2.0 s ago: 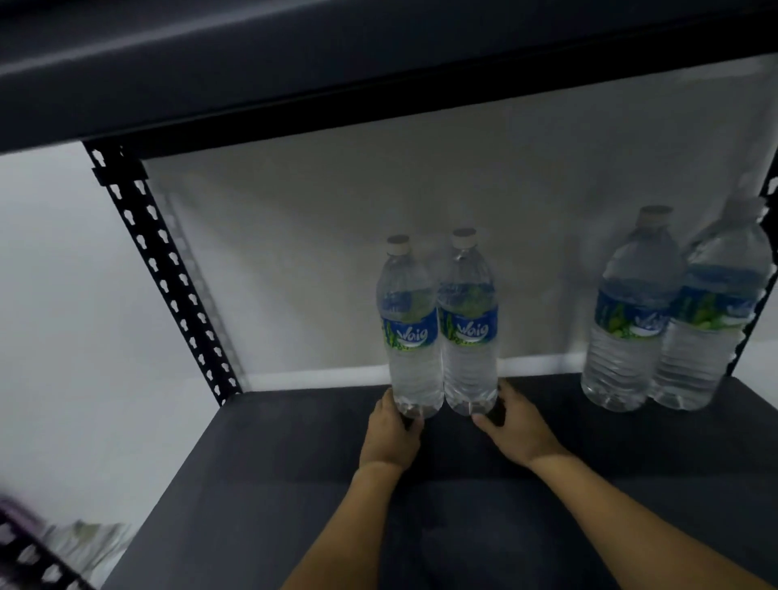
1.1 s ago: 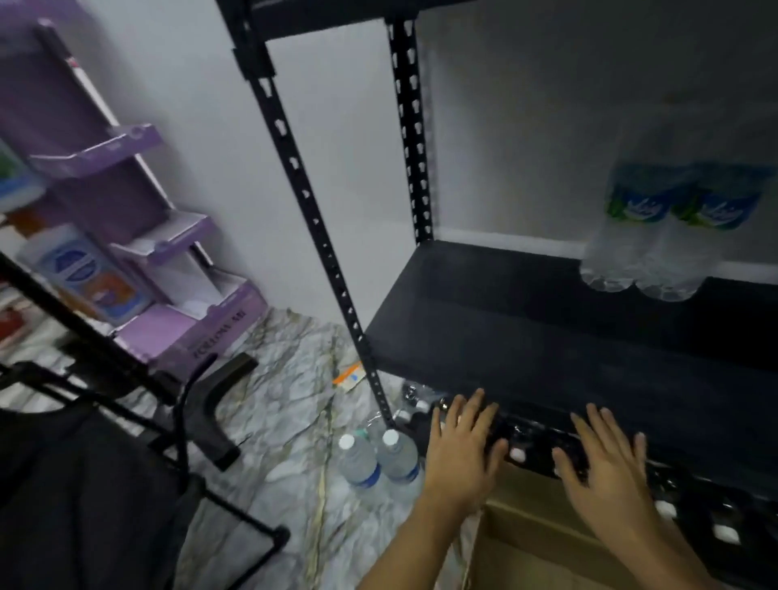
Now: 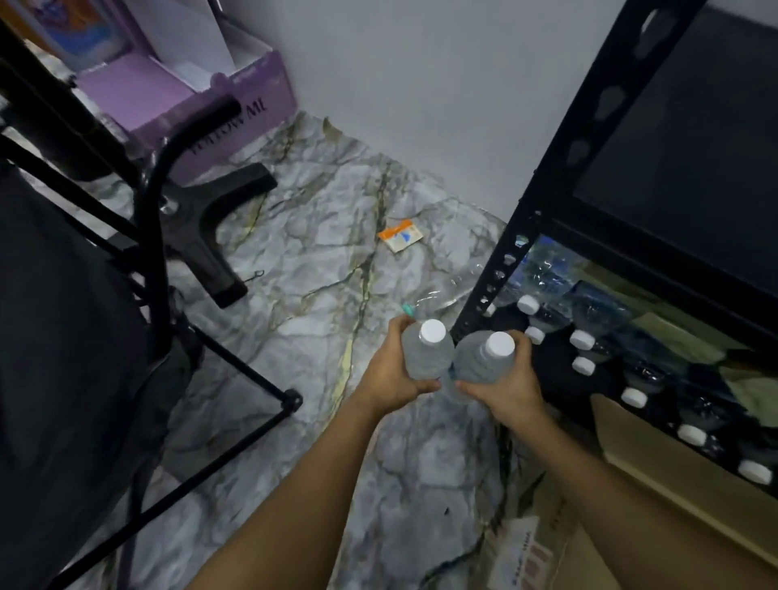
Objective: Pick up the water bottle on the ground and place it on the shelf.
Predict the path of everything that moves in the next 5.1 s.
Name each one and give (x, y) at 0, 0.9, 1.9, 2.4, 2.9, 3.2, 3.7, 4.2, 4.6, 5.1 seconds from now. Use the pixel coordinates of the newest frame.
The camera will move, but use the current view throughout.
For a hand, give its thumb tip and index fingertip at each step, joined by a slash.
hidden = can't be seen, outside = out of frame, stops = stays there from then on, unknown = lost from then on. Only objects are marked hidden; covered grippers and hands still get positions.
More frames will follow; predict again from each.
left hand: (439, 386)/(416, 323) outside unknown
right hand: (453, 386)/(498, 336) outside unknown

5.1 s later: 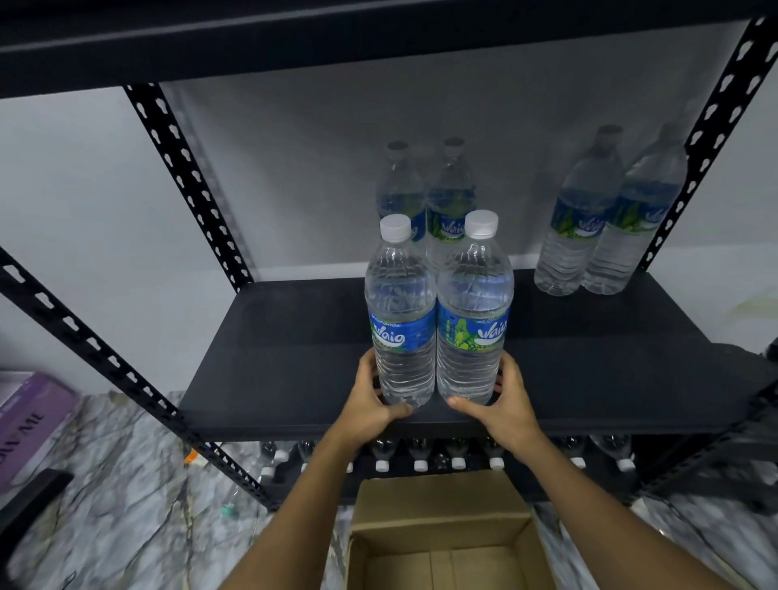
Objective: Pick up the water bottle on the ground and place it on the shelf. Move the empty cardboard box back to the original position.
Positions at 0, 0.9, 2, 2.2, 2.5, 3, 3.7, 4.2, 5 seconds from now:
clear water bottle with blue label: (401, 315) (402, 315) (400, 315) (363, 317) (287, 320) (274, 269) (277, 240) (269, 258) (269, 258)
clear water bottle with blue label: (474, 313) (475, 313) (472, 311) (435, 311) (354, 312) (332, 262) (331, 237) (311, 261) (311, 261)
empty cardboard box: (447, 539) (447, 539) (447, 539) (447, 539) (447, 539) (447, 539) (447, 539) (447, 539) outside
left hand: (417, 410)/(389, 352) (423, 405)/(391, 360) (420, 393)/(394, 348) (387, 392)/(359, 350) (318, 385)/(295, 350) (281, 331)/(264, 298) (282, 297)/(261, 277) (311, 397)/(308, 382) outside
right hand: (448, 403)/(483, 346) (455, 403)/(484, 351) (447, 395)/(474, 346) (415, 392)/(442, 342) (344, 381)/(370, 336) (300, 322)/(324, 293) (308, 297)/(326, 277) (355, 406)/(371, 384) outside

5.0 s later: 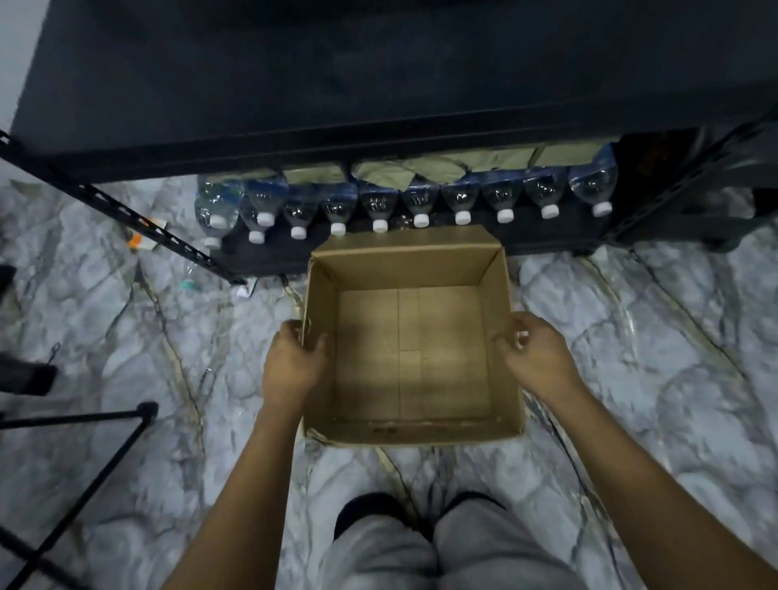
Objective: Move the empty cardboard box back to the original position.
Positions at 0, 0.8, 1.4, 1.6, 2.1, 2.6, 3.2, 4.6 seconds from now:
empty cardboard box: (411, 341) (413, 348) (391, 361) (425, 409) hidden hidden hidden outside
left hand: (326, 334)/(302, 325) (303, 346)/(306, 357) (225, 317)/(221, 336) (219, 352)/(208, 386) unknown
right hand: (492, 334)/(507, 319) (514, 337)/(515, 352) (570, 342)/(570, 368) (618, 360)/(625, 390) unknown

